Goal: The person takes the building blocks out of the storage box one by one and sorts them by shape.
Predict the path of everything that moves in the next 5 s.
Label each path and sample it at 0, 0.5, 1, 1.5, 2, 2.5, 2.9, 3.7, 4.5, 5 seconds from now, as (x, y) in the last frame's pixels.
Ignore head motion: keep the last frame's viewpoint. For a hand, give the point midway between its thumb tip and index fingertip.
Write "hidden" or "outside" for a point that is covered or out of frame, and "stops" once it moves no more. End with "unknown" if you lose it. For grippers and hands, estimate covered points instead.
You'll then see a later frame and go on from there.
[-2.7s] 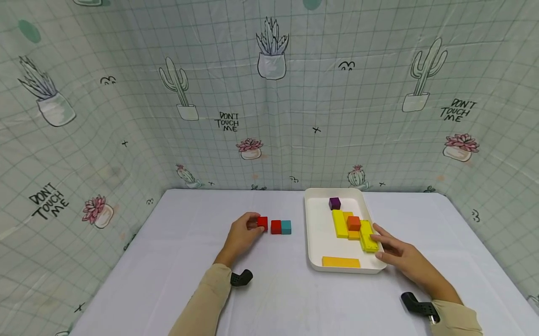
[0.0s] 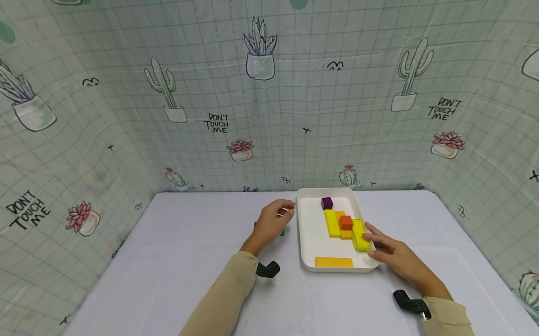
orange cube: (345, 222) (345, 222) (345, 222) (345, 222) (345, 222) (347, 222) (346, 222) (337, 219) (332, 219) (325, 220)
left hand: (296, 207) (317, 209) (329, 214) (340, 219) (344, 219) (346, 221) (345, 220) (338, 219) (332, 214) (326, 217)

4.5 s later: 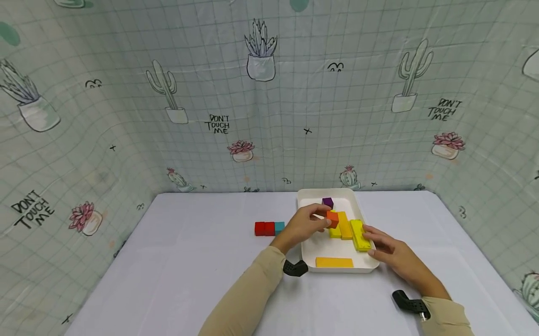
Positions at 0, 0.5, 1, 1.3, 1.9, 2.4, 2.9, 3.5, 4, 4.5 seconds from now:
orange cube: (332, 219) (325, 220) (309, 219) (300, 220) (279, 219) (262, 216) (249, 218) (247, 225) stops
left hand: (332, 214) (327, 217) (310, 215) (300, 216) (281, 215) (264, 212) (251, 216) (249, 222) stops

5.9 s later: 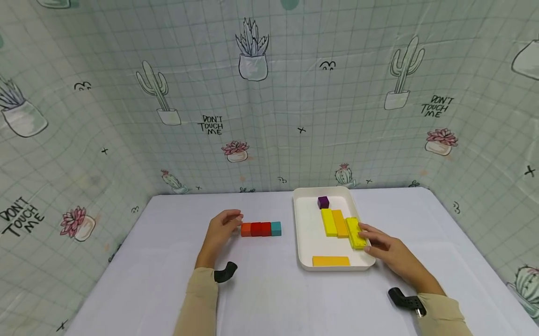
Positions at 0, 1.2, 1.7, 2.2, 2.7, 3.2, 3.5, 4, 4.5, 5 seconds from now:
left hand: (244, 214) (302, 201) (314, 198) (323, 194) (324, 194) (323, 199) (323, 200) (323, 201) (324, 200) (324, 194)

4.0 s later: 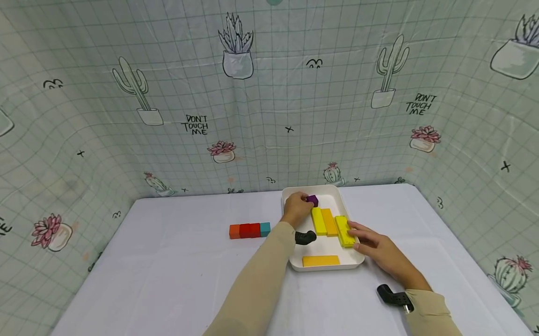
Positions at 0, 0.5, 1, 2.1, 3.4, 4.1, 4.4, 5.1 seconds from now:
purple cube: (312, 201) (313, 199) (311, 195) (299, 209) (272, 219) (251, 222) (241, 221) (221, 224)
left hand: (312, 200) (313, 198) (312, 193) (301, 205) (273, 214) (251, 218) (242, 217) (222, 220)

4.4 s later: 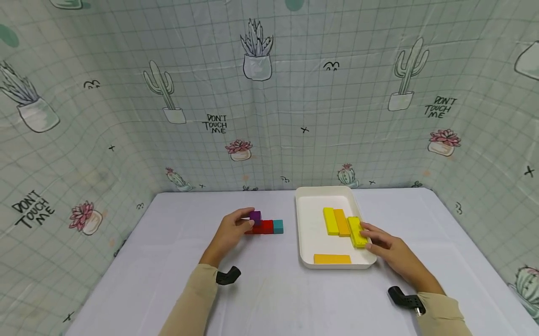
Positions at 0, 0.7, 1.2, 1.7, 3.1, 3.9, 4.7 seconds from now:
purple cube: (255, 217) (236, 219) (236, 223) (237, 226) stops
left hand: (256, 214) (238, 216) (237, 219) (239, 222) (234, 219) (263, 215) (311, 213)

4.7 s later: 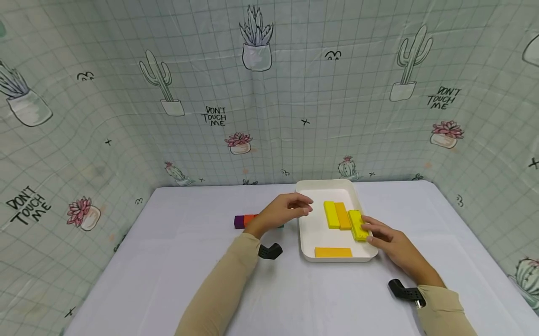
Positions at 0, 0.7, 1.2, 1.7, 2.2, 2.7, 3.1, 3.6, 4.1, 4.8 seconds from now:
flat yellow-orange rectangular block: (334, 252) (334, 252) (334, 252) (334, 252) (334, 252) (331, 252) (331, 249) (332, 230) (326, 224) (313, 227)
left hand: (312, 207) (334, 226) (339, 236) (340, 239) (340, 243) (339, 247) (340, 241) (338, 221) (330, 212) (316, 213)

